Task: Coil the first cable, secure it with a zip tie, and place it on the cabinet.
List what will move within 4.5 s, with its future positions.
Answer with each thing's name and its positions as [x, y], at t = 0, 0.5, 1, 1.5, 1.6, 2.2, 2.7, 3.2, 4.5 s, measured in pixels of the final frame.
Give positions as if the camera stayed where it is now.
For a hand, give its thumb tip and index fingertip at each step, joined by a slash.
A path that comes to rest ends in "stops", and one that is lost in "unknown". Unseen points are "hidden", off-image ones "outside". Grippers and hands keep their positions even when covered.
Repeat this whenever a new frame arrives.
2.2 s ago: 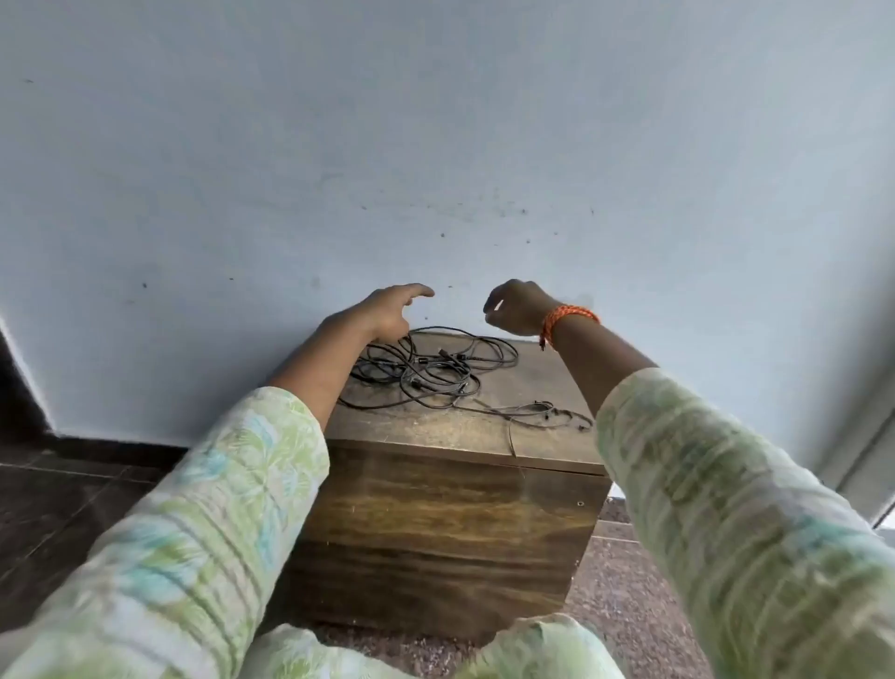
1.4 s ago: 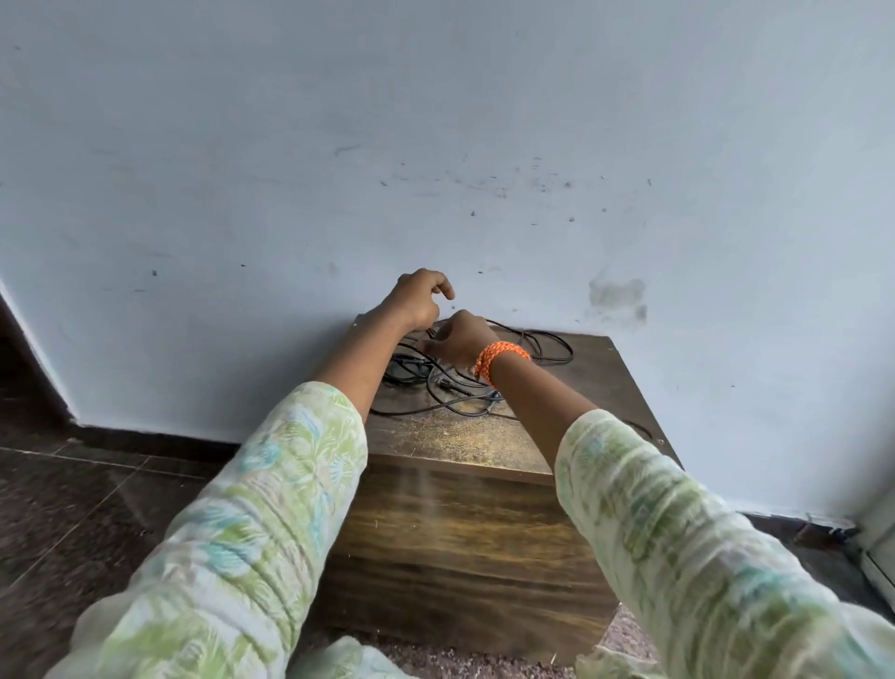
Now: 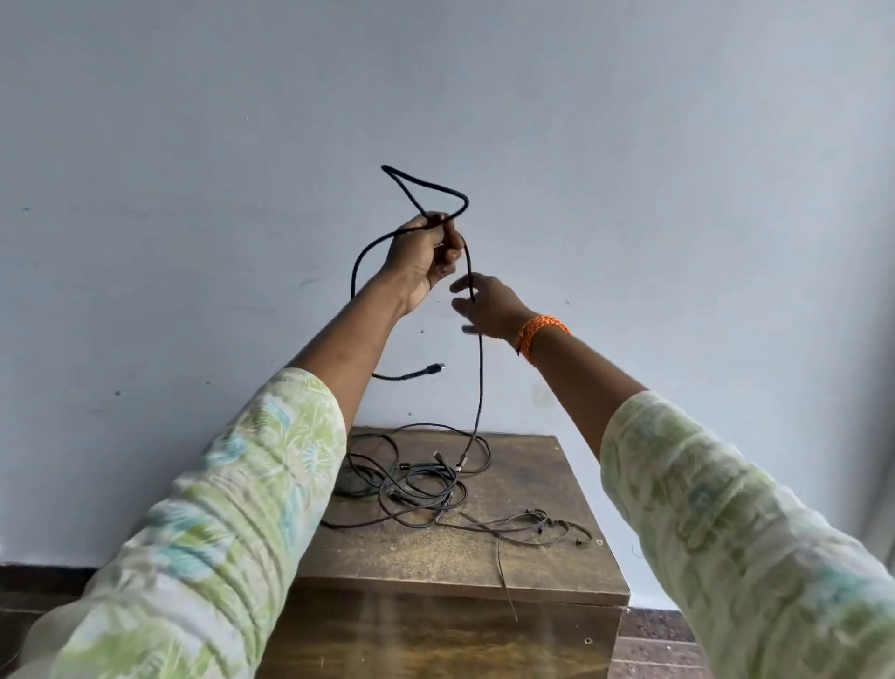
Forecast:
black USB cable: [434, 224] [405, 225] [345, 306] [329, 334] [346, 324] [398, 463] [408, 598] [399, 531] [332, 502]
left hand: [446, 233]/[447, 227] [374, 275]/[375, 261] [361, 273]/[337, 310] [286, 278]/[356, 369] [282, 313]/[296, 353] [288, 459]/[300, 450] [390, 497]/[388, 531] [384, 479]/[366, 509] [301, 463]/[315, 478]
right hand: [460, 300]/[453, 294] [431, 206]/[424, 223] [274, 79]/[208, 40] [359, 265]/[353, 286] [387, 309]/[368, 330] [432, 450]/[432, 465] [374, 511]/[390, 539] [401, 440]/[409, 465] [495, 452]/[501, 460]

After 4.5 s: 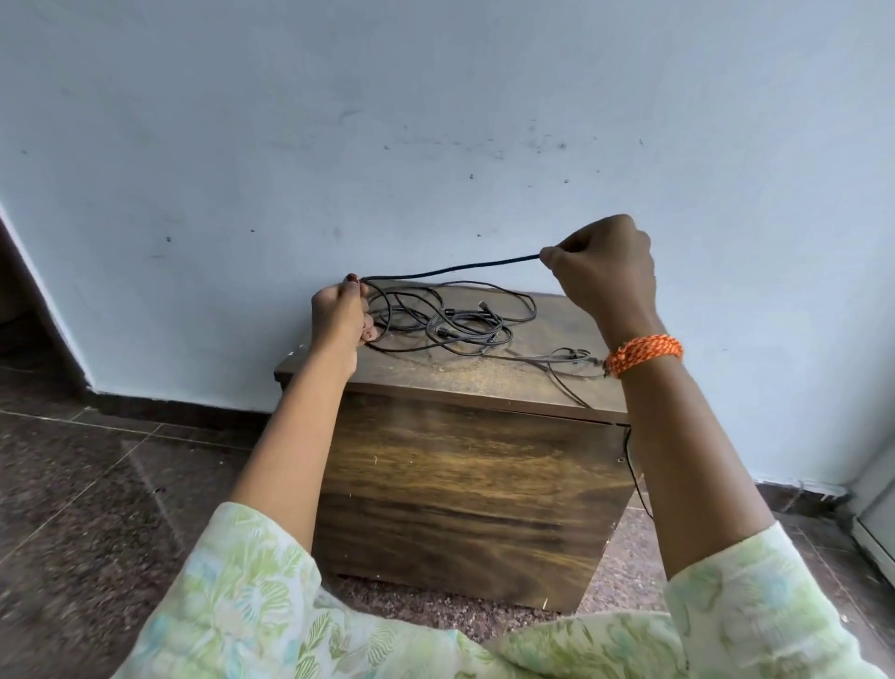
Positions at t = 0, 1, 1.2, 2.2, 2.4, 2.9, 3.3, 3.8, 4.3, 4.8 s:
black USB cable: [392, 294] [442, 302] [399, 279] [479, 339] [469, 321] [441, 294] [472, 280] [469, 289] [384, 284] [475, 317]
left hand: [354, 280]/[369, 291] [423, 260]/[414, 286] [372, 244]/[368, 271] [454, 286]/[457, 307] [457, 278]/[456, 305] [417, 265]/[424, 280] [450, 265]/[453, 277] [439, 252]/[440, 273] [355, 266]/[366, 273] [455, 273]/[456, 302]
right hand: [555, 267]/[560, 277] [534, 238]/[537, 272] [551, 246]/[553, 268] [474, 259]/[483, 294] [555, 219]/[555, 257] [563, 254]/[562, 258] [470, 267]/[479, 276] [476, 280]/[487, 281] [627, 261]/[615, 254] [516, 254]/[508, 284]

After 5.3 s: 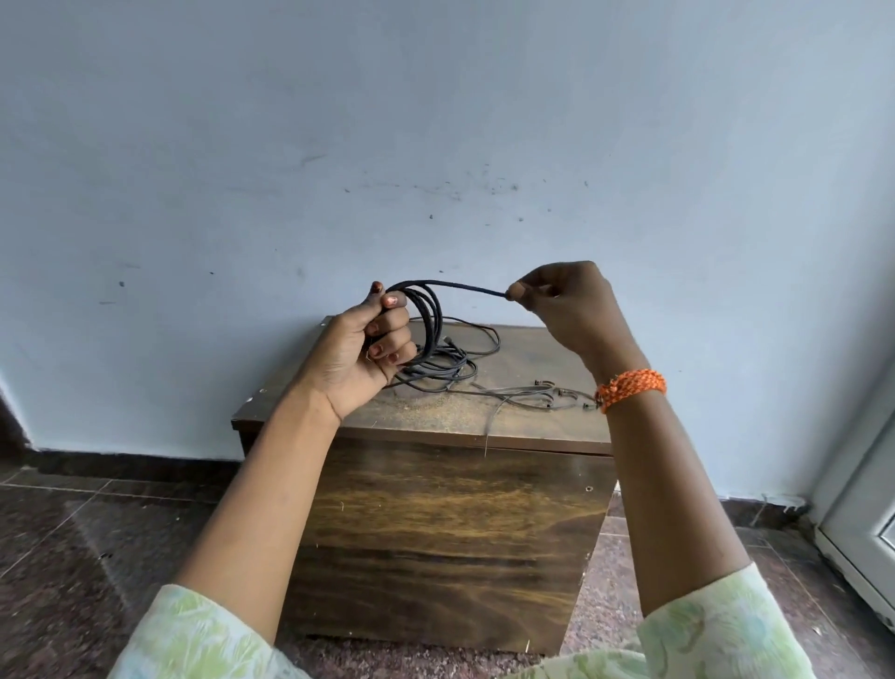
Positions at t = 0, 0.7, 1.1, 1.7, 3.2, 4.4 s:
black USB cable: [417, 319] [423, 370] [423, 371] [444, 365] [419, 370] [377, 348]
black zip tie: [492, 416] [492, 416] [492, 416] [492, 416] [515, 359] [400, 327]
left hand: [388, 288]/[389, 306] [410, 328]/[414, 354] [416, 324]/[439, 339] [427, 336]/[430, 331] [396, 352]/[401, 334] [339, 336]/[345, 325]
right hand: [514, 281]/[512, 296] [395, 327]/[411, 326] [415, 312]/[423, 322] [447, 307]/[469, 325] [496, 335]/[497, 332] [423, 309]/[423, 324]

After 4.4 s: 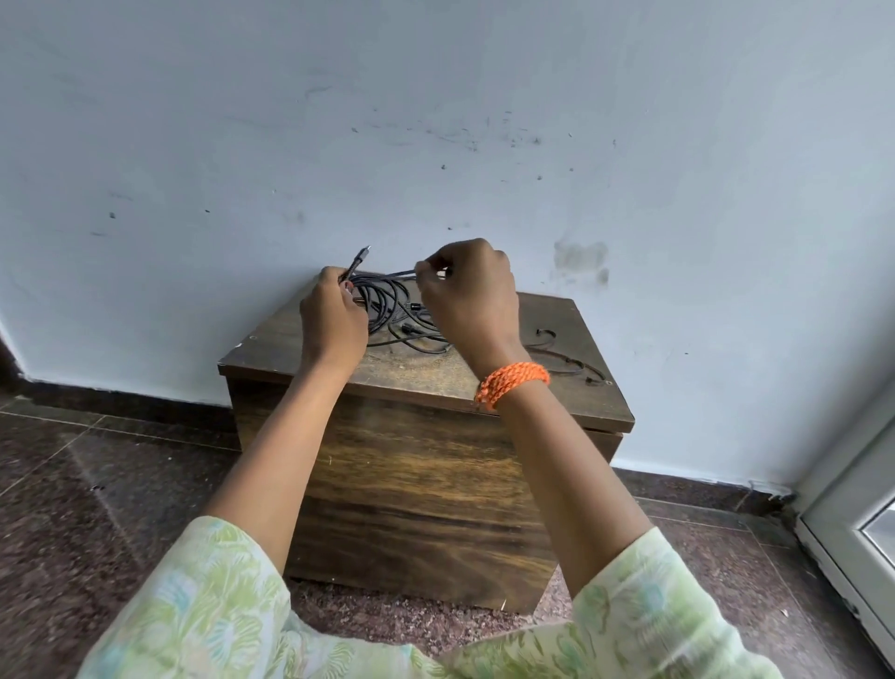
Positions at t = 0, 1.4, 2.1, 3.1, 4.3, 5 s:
black USB cable: [375, 301] [374, 303] [411, 317] [420, 321] [407, 313] [425, 320]
black zip tie: [399, 274] [354, 277] [438, 291] [425, 296] [446, 284] [439, 289]
left hand: [335, 285]/[342, 274] [344, 270]/[354, 295] [407, 280]/[412, 282] [418, 278]/[429, 291] [400, 266]/[404, 277] [425, 274]/[429, 272]
right hand: [427, 262]/[425, 279] [396, 301]/[365, 296] [459, 248]/[451, 247] [431, 264]/[430, 259] [469, 246]/[467, 237] [445, 260]/[440, 246]

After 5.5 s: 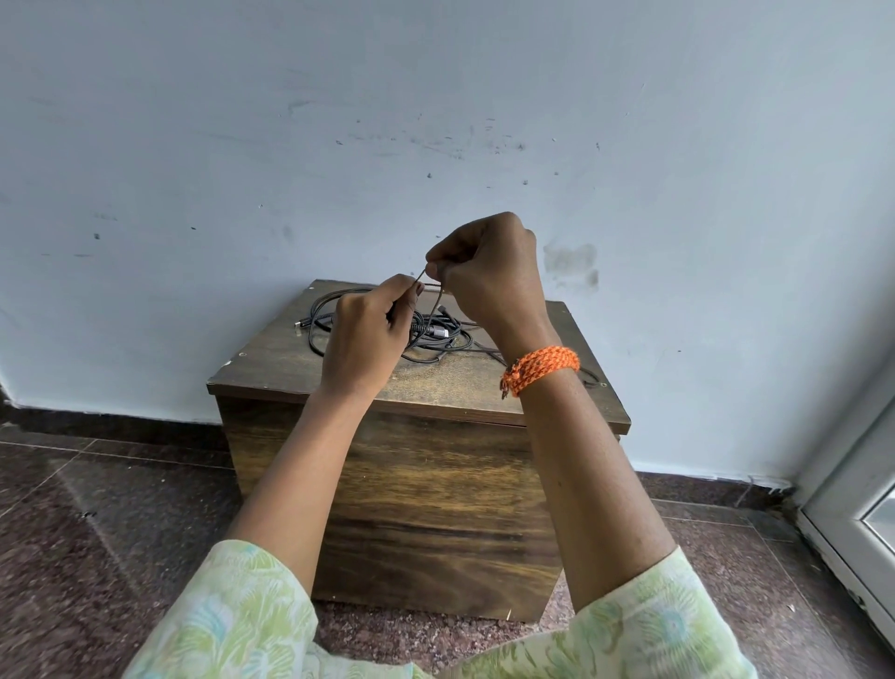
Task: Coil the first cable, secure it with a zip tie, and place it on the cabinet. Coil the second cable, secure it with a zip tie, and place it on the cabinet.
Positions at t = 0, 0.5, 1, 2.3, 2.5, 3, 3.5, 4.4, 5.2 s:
black USB cable: [417, 332] [419, 331] [416, 331] [435, 360] [445, 370] [459, 381] [422, 344] [424, 335] [525, 286]
black zip tie: [435, 301] [433, 302] [433, 302] [464, 259] [474, 275] [491, 262] [379, 257] [389, 228] [605, 272]
left hand: [416, 284]/[417, 286] [418, 288]/[420, 284] [423, 284]/[434, 288] [449, 302]/[449, 321] [461, 320]/[458, 332] [465, 330]/[474, 330] [403, 284]/[408, 282] [394, 249]/[411, 256] [442, 313]/[441, 285]
right hand: [444, 270]/[433, 262] [443, 270]/[432, 263] [437, 272]/[438, 276] [443, 283]/[451, 312] [455, 291]/[463, 321] [454, 284]/[447, 304] [429, 302]/[424, 301] [430, 291]/[426, 296] [544, 287]/[550, 291]

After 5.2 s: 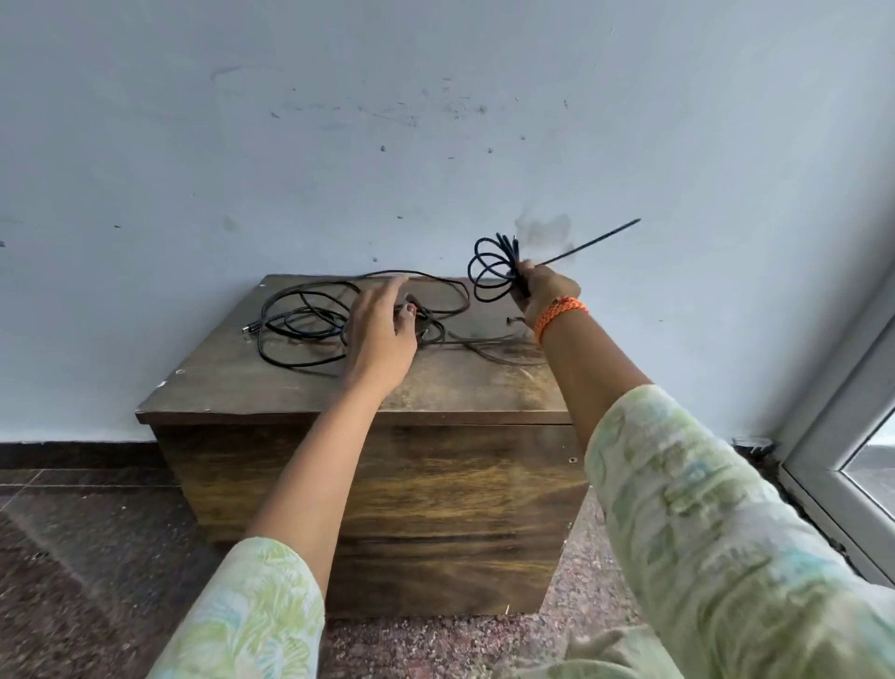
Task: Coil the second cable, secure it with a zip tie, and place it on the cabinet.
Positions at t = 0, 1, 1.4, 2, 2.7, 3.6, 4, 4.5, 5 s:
black zip tie: [585, 245] [524, 241] stops
black USB cable: [422, 325] [422, 325] [381, 334] [376, 326] [308, 295] [293, 294] [320, 320] [313, 389] [450, 419]
left hand: [408, 305]/[405, 273] [330, 330]/[338, 295] [372, 344]/[381, 334] [347, 311]/[352, 303] [226, 250]/[226, 236] [240, 293]/[245, 290] [310, 287]/[326, 299] [346, 306]/[347, 342] [275, 257]/[268, 298]
right hand: [519, 266]/[526, 270] [459, 316]/[469, 290] [436, 323]/[432, 321] [449, 301]/[442, 277] [407, 312]/[404, 315] [362, 207]/[355, 216] [371, 257]/[371, 249] [385, 299]/[363, 311] [377, 229]/[388, 270]

